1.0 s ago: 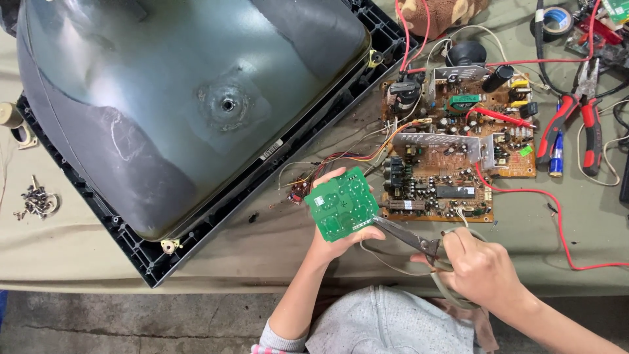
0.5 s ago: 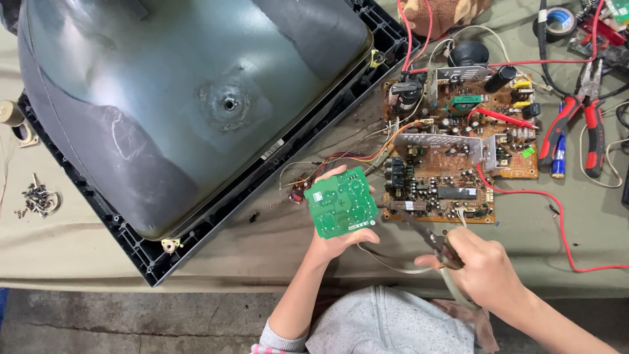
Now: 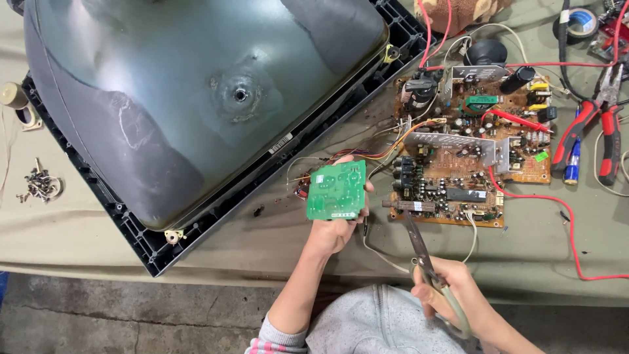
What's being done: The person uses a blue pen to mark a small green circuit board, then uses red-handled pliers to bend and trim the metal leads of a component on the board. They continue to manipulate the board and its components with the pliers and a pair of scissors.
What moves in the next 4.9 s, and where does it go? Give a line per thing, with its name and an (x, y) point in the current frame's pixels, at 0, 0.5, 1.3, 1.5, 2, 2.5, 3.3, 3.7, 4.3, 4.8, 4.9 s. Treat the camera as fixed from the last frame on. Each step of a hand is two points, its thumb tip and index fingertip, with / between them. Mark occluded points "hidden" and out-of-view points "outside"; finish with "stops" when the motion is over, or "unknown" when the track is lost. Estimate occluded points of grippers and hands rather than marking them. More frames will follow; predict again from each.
small green circuit board: (336, 191) (332, 186) (338, 197) (338, 199) (334, 200) (332, 199) (343, 199) (344, 198) (345, 201) (349, 203) (352, 206)
large gray-handled scissors: (430, 272) (421, 271) (425, 273) (408, 273) (400, 269) (399, 268) (451, 272) (424, 274) (420, 278) (427, 277) (429, 277)
left hand: (352, 228)/(347, 158) (325, 214)/(346, 160) (375, 241)/(335, 162) (375, 243)/(334, 165) (375, 242)/(329, 167) (369, 241)/(327, 165) (382, 231)/(341, 161) (373, 224)/(342, 157) (373, 225)/(347, 165) (377, 224)/(354, 173) (378, 224)/(358, 179)
right hand: (409, 290)/(422, 293) (417, 287)/(410, 290) (466, 264)/(442, 320) (447, 262)/(426, 321) (439, 261)/(419, 321) (439, 264)/(419, 317) (509, 289)/(437, 313) (465, 278)/(399, 293) (458, 279)/(430, 324) (466, 272)/(439, 325) (466, 271)/(427, 318)

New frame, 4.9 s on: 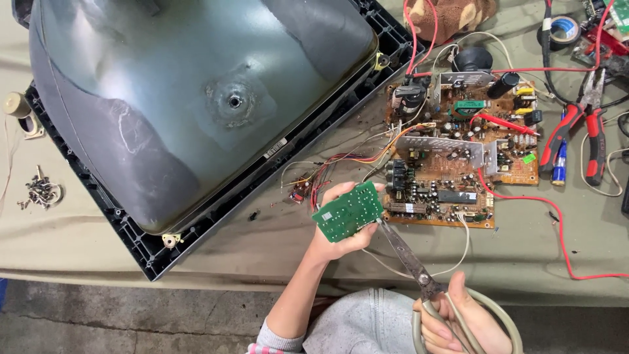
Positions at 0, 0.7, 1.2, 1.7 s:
small green circuit board: (348, 211) (349, 196) (349, 198) (351, 202)
large gray-handled scissors: (426, 281) (432, 273) (433, 280) (419, 267)
left hand: (373, 229)/(353, 185) (369, 230)/(350, 158) (372, 231)/(353, 160) (377, 238)/(353, 164)
right hand: (461, 275)/(424, 322) (470, 272)/(436, 316) (397, 310)/(435, 272) (390, 286)/(440, 281)

